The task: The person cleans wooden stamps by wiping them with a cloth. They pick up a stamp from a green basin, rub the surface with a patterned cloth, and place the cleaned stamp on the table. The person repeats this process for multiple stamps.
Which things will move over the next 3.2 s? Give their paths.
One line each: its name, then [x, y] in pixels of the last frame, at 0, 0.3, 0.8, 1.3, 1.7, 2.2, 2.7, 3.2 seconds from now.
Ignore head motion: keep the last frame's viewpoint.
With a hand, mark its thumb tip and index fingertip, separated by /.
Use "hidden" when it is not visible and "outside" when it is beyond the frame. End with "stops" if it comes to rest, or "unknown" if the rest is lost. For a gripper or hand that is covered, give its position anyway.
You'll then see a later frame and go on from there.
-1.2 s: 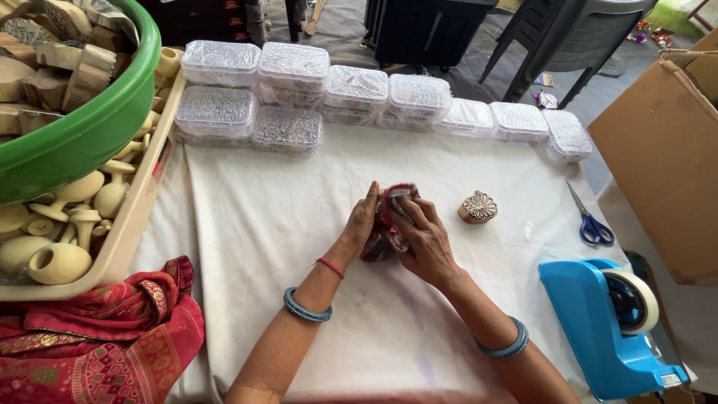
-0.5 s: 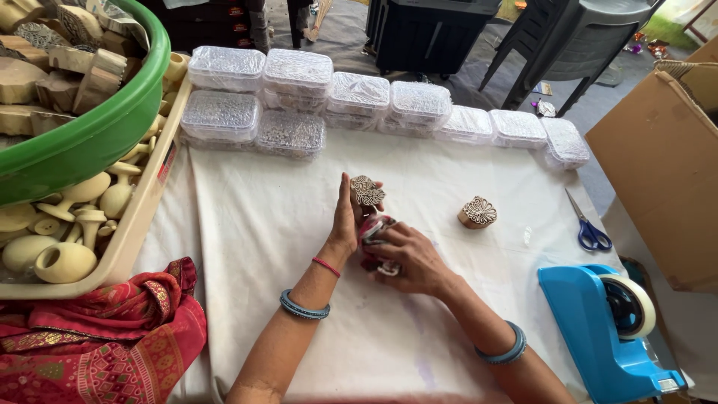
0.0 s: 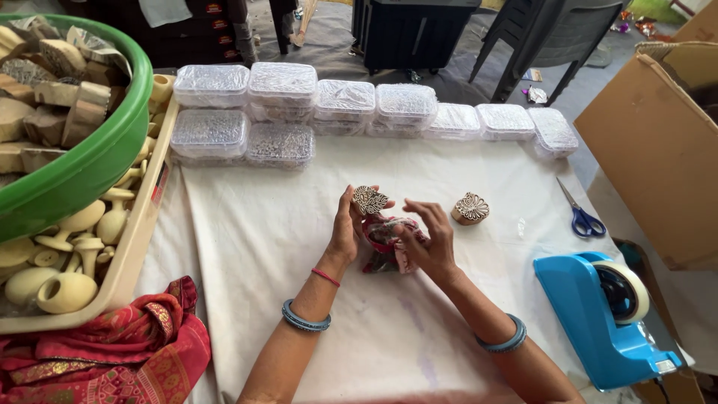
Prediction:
red and white patterned cloth: [388, 244] [388, 244] [388, 244] [404, 244] [410, 242] [419, 243] [421, 243] [432, 249]
carved wooden stamp with leafy pattern: [368, 201] [400, 215] [425, 196] [433, 195] [447, 203] [453, 207] stops
carved wooden stamp with flower pattern: [470, 209] [470, 209] [470, 209] [475, 212] [478, 214] stops
left hand: [348, 188]/[377, 189] [381, 201]/[402, 195] [397, 214]/[397, 198] [417, 250]/[409, 218] [420, 249]/[410, 218] [418, 247]/[409, 219] [416, 245]/[406, 219] [418, 256]/[406, 222]
right hand: [395, 227]/[406, 201] [390, 233]/[405, 200] [417, 208]/[433, 184] [429, 207]/[433, 179] [449, 216]/[453, 190] [462, 227]/[485, 193] [446, 214]/[459, 199] [489, 207]/[494, 195]

